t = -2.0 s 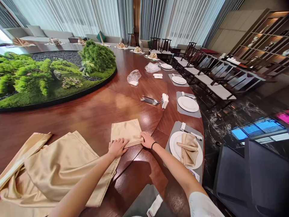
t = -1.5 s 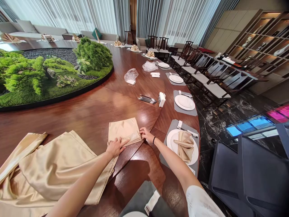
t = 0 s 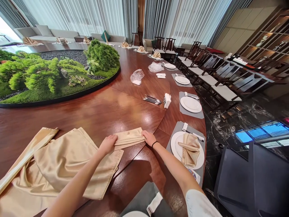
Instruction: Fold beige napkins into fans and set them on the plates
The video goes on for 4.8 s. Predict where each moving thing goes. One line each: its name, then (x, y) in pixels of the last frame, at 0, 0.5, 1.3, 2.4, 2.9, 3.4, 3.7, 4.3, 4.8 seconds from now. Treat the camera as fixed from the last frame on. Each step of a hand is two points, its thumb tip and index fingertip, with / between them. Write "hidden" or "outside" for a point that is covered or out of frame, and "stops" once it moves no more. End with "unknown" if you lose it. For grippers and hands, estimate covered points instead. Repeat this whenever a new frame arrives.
beige satin napkin: (129, 138) (129, 137) (121, 158) (120, 158) (119, 156) (119, 156) (118, 157) (121, 204) outside
left hand: (115, 143)/(117, 142) (127, 145)/(127, 139) (113, 168)/(115, 151) (118, 161)/(120, 155) (116, 155)/(116, 152) (118, 158)/(120, 156) (121, 163)/(121, 165) unknown
right hand: (144, 137)/(142, 137) (139, 143)/(136, 133) (133, 151)/(131, 151) (128, 157)/(125, 159) (121, 150)/(121, 152) (121, 150)/(122, 152) (121, 150)/(121, 153) (138, 186)/(139, 175) outside

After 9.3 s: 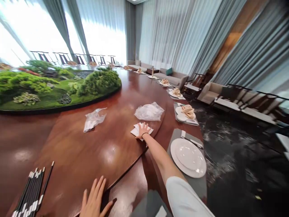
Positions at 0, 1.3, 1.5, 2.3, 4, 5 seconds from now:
white wet-wipe packet: (142, 130) (174, 142) (182, 166) (202, 195) (190, 187) (190, 187)
white wet-wipe packet: (142, 130) (175, 162) (185, 195) outside hidden hidden
white wet-wipe packet: (142, 130) (190, 156) (209, 196) outside hidden hidden
large wooden turntable with miniature garden: (59, 87) (65, 83) stops
right hand: (136, 140)/(139, 125) (182, 147)/(171, 151) (190, 170)/(182, 169) (209, 204)/(207, 196) outside unknown

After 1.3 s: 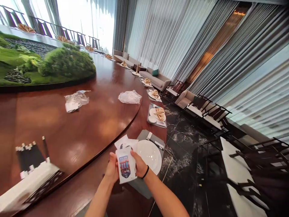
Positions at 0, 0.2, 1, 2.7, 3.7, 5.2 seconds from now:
white wet-wipe packet: (126, 145) (125, 172) (148, 195) (143, 179) stops
white wet-wipe packet: (126, 165) (122, 206) outside hidden hidden hidden
white wet-wipe packet: (126, 164) (122, 212) outside hidden hidden hidden
right hand: (130, 151)/(120, 155) (128, 177)/(124, 175) (150, 203)/(152, 195) unknown

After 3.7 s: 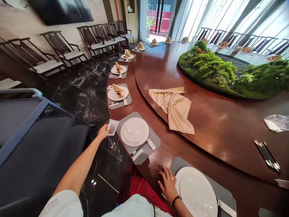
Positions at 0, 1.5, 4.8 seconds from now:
beige satin napkin: (179, 112) (193, 108) outside
left hand: (112, 130)/(112, 126) (138, 116)/(138, 113) unknown
right hand: (160, 181)/(158, 174) (219, 96)/(213, 101) unknown

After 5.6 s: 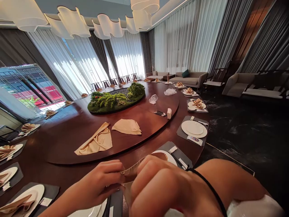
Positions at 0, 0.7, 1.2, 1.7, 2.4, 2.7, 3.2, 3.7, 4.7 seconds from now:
beige satin napkin: (135, 163) (121, 151) (146, 116) (146, 103) (148, 121) (147, 120) (147, 119) (147, 120) (149, 123)

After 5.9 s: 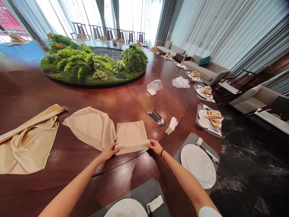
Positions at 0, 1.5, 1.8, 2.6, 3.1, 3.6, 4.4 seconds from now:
beige satin napkin: (132, 137) (131, 141) (131, 141) (127, 158) (121, 164) (122, 156) (116, 155)
left hand: (119, 149)/(118, 149) (130, 150)/(126, 144) (124, 147)/(128, 142) (123, 166)/(118, 147) (118, 168)/(115, 154) unknown
right hand: (148, 146)/(147, 145) (145, 143)/(143, 140) (141, 144)/(140, 142) (127, 171)/(127, 169) (120, 177)/(119, 171) (128, 161)/(125, 162) (117, 153)/(121, 151)

